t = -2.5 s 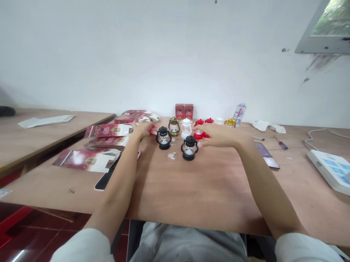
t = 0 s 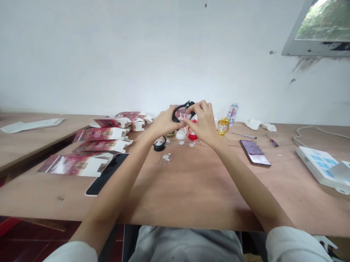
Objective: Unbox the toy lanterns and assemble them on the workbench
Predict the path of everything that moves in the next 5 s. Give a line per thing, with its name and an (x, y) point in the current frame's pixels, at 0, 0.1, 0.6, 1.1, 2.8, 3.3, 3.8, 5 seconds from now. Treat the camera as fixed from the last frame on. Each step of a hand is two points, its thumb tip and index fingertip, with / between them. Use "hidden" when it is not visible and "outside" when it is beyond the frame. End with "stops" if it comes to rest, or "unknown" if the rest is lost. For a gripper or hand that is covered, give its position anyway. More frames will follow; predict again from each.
black toy lantern: (183, 114) (183, 114) (181, 117) (185, 122) (147, 120) (145, 108) (173, 110) (162, 111)
thin wire lantern handle: hidden hidden (198, 102) hidden hidden (182, 160) stops
left hand: (185, 124)/(181, 113) (186, 124)/(182, 113) (182, 128)/(184, 111) (186, 127)/(188, 114) (156, 114)/(151, 105) (151, 104)/(146, 90) (178, 119)/(181, 92) (165, 119)/(168, 106)
right hand: (182, 117)/(186, 113) (183, 116)/(185, 114) (205, 99)/(205, 102) (195, 116)/(199, 114) unknown

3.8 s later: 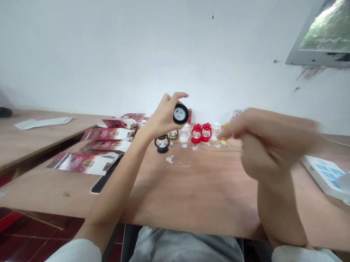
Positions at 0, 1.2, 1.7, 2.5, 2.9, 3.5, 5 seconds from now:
black toy lantern: (180, 114) (169, 114) (173, 118) (184, 126) stops
left hand: (184, 122)/(188, 97) (171, 122)/(175, 110) (175, 126)/(180, 112) (183, 132)/(192, 118) (185, 131)/(193, 118) (185, 131)/(191, 115) (185, 130)/(191, 120)
right hand: (219, 127)/(207, 128) (185, 152)/(185, 154) (187, 144)/(184, 146) (187, 128)/(185, 129) (188, 130)/(185, 133) (190, 126)/(187, 129) (190, 122)/(190, 123)

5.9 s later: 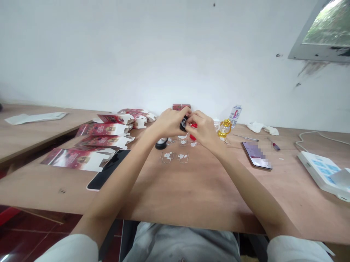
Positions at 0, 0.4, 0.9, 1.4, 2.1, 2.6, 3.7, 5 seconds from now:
black toy lantern: (183, 123) (183, 124) (184, 124) (184, 124) (184, 123) (184, 123) (183, 121) (175, 121)
left hand: (185, 129)/(189, 116) (184, 129)/(190, 117) (184, 129)/(190, 117) (184, 129)/(189, 117) (184, 129)/(189, 117) (185, 131)/(189, 117) (185, 129)/(188, 113) (178, 124)/(189, 121)
right hand: (188, 123)/(185, 126) (186, 123)/(184, 126) (187, 123)/(186, 127) (187, 123)/(185, 126) (186, 123)/(185, 126) (186, 123)/(186, 126) (193, 123)/(193, 121) (177, 146)/(182, 147)

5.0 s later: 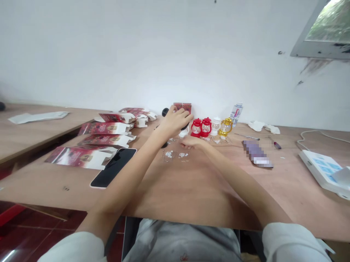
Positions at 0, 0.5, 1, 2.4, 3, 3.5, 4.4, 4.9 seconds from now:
black toy lantern: (176, 119) (172, 118) (173, 118) (184, 121) (180, 142) (184, 139) stops
red lantern carton: (187, 107) (187, 107) (187, 107) (187, 107) (187, 107) (187, 107) (184, 110) (215, 139)
left hand: (179, 122)/(190, 119) (177, 120)/(188, 116) (178, 120)/(188, 117) (188, 129)/(188, 118) (175, 118)/(176, 113) (161, 101)/(153, 103) (174, 104)/(174, 106) (200, 151)/(190, 131)
right hand: (178, 144)/(183, 145) (177, 152)/(177, 151) (184, 152)/(180, 154) (191, 117)/(193, 117) (182, 137)/(179, 132) (187, 107)/(188, 108) (187, 111)/(192, 101) (233, 141)/(233, 129)

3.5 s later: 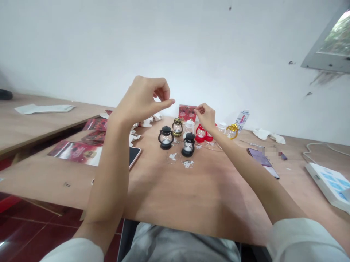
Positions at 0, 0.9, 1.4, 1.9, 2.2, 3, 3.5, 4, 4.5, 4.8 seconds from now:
red lantern carton: (192, 113) (191, 113) (230, 145) (212, 156) (210, 151) (210, 155) (200, 133) (206, 146) stops
gold toy lantern: hidden hidden hidden hidden hidden hidden (234, 142) (223, 155) (229, 154) (229, 154)
left hand: (174, 102)/(166, 104) (188, 107)/(188, 109) (208, 157)/(198, 135) (196, 152)/(189, 143) (190, 145)/(186, 140) (200, 162)/(191, 143) (181, 141)/(166, 126) (196, 165)/(184, 141) (199, 165)/(202, 156) (198, 162)/(201, 156)
right hand: (195, 110)/(195, 111) (193, 114)/(199, 104) (243, 148)/(242, 136) (227, 156)/(225, 145) (222, 157)/(217, 148) (214, 159)/(213, 159) (249, 143)/(249, 147) (232, 146)/(228, 145) (216, 173)/(215, 165) (211, 175)/(209, 166)

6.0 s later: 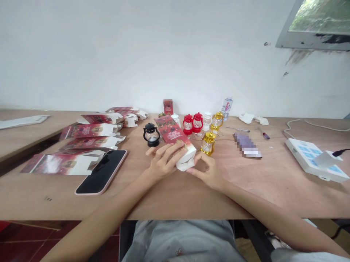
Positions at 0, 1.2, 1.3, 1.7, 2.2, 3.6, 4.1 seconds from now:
red lantern carton: (175, 140) (174, 139) (173, 139) (176, 144) (176, 148) (179, 165) (148, 135)
left hand: (185, 158)/(187, 151) (187, 159)/(194, 161) (187, 159)/(195, 161) (186, 160)/(193, 159) (182, 160)/(189, 160) (184, 164)/(189, 165) (153, 141)/(161, 135)
right hand: (188, 170)/(196, 166) (194, 165)/(197, 149) (195, 165)/(194, 152) (202, 166)/(198, 152) (205, 178)/(196, 168) (197, 195)/(195, 171) (203, 169)/(210, 156)

